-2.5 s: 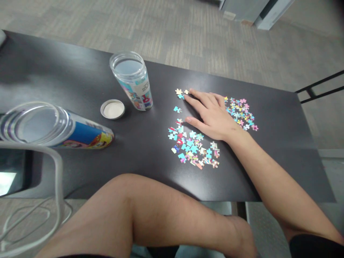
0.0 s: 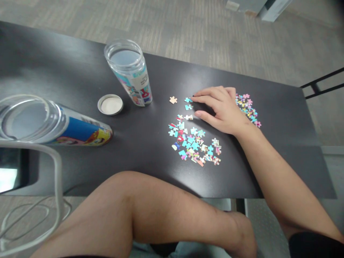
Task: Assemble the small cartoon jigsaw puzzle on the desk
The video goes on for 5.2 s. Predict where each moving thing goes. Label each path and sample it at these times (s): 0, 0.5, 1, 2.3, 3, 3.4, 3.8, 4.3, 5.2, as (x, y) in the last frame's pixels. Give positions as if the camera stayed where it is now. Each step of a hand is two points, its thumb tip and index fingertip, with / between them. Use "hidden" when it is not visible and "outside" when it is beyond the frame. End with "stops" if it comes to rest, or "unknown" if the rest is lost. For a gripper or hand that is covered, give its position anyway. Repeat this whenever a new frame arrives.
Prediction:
turquoise jigsaw piece: (189, 100) (208, 101) (227, 103) (227, 103) (227, 103) hidden hidden hidden hidden
pile of blue and red jigsaw pieces: (193, 143) (193, 143) (193, 143) (193, 143) (193, 143) (188, 133) (192, 134) (197, 142) (199, 135)
right hand: (194, 113)/(188, 102) (219, 106)/(215, 100) (172, 130)/(166, 107) (175, 134)/(167, 102) (192, 145)/(171, 113) (192, 174)/(191, 126) (210, 137)/(207, 111) (220, 106)/(233, 83) (217, 126)/(224, 102)

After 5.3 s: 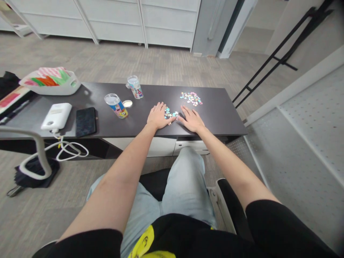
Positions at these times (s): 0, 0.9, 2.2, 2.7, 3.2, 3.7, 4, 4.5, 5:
pile of blue and red jigsaw pieces: (170, 115) (167, 113) (165, 108) stops
left hand: (175, 117)/(166, 105) (168, 116)/(159, 106) (170, 128)/(170, 117) (170, 128)/(169, 115) (168, 127)/(170, 118) (168, 125)/(168, 123) (169, 124)/(169, 122) stops
right hand: (177, 117)/(180, 106) (175, 135)/(176, 118) (181, 125)/(178, 118) unknown

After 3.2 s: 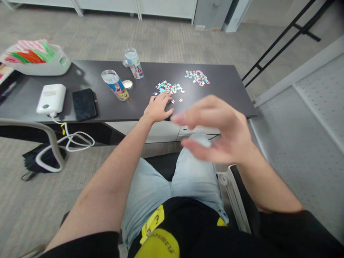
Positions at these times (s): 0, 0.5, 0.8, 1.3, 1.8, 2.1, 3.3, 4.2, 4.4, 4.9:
white patterned jigsaw piece: (173, 101) (174, 103) (175, 104) (175, 104) (176, 104) (176, 105) (178, 104) (183, 100) stops
left hand: (171, 110)/(173, 101) (171, 107)/(172, 106) (173, 107)/(172, 105) (173, 105)/(173, 105) (174, 105)/(174, 105) (175, 105)/(174, 105) (156, 98)/(156, 92) (159, 98)/(159, 94) (170, 100)/(169, 93) (172, 103)/(175, 98)
right hand: (184, 124)/(175, 112) (182, 103)/(179, 98) (181, 103)/(179, 101) (180, 103)/(179, 103) (180, 104)/(178, 103) (180, 104)/(178, 104) (180, 105)/(178, 101) (184, 98)/(182, 94) (186, 97)/(182, 93) (187, 98)/(180, 95)

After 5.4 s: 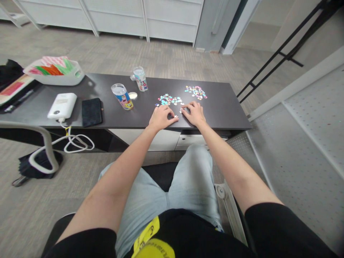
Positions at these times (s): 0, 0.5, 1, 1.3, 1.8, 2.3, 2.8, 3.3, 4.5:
white and red jigsaw piece: (176, 117) (177, 115) (180, 112) (180, 112) (183, 108) stops
left hand: (176, 119)/(174, 118) (178, 117)/(177, 117) (180, 114)/(179, 114) (179, 114)/(180, 115) (178, 114)/(179, 108) (180, 107)/(182, 106) (180, 116)/(179, 116) (182, 116)/(181, 117) (159, 109)/(157, 102)

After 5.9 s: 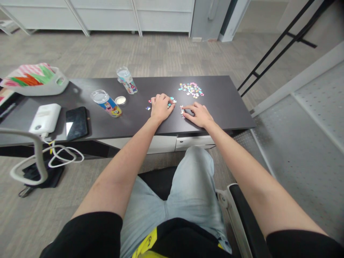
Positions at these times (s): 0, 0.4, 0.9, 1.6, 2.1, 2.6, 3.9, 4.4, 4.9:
pale cream jigsaw piece: (175, 101) (176, 106) (177, 114) (180, 116) stops
left hand: (172, 104)/(172, 105) (174, 108)/(177, 108) (176, 116)/(176, 114) (179, 117)/(179, 116) (180, 117)/(180, 116) (180, 115)/(180, 116) (174, 116)/(172, 109) (169, 118)/(167, 106) (170, 126)/(169, 112)

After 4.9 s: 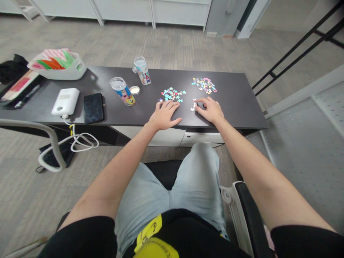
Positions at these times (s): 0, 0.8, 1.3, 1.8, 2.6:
left hand: (180, 119)/(180, 105) (166, 112)/(167, 100) (167, 113)/(168, 100) (167, 112)/(164, 96) (168, 110)/(164, 95)

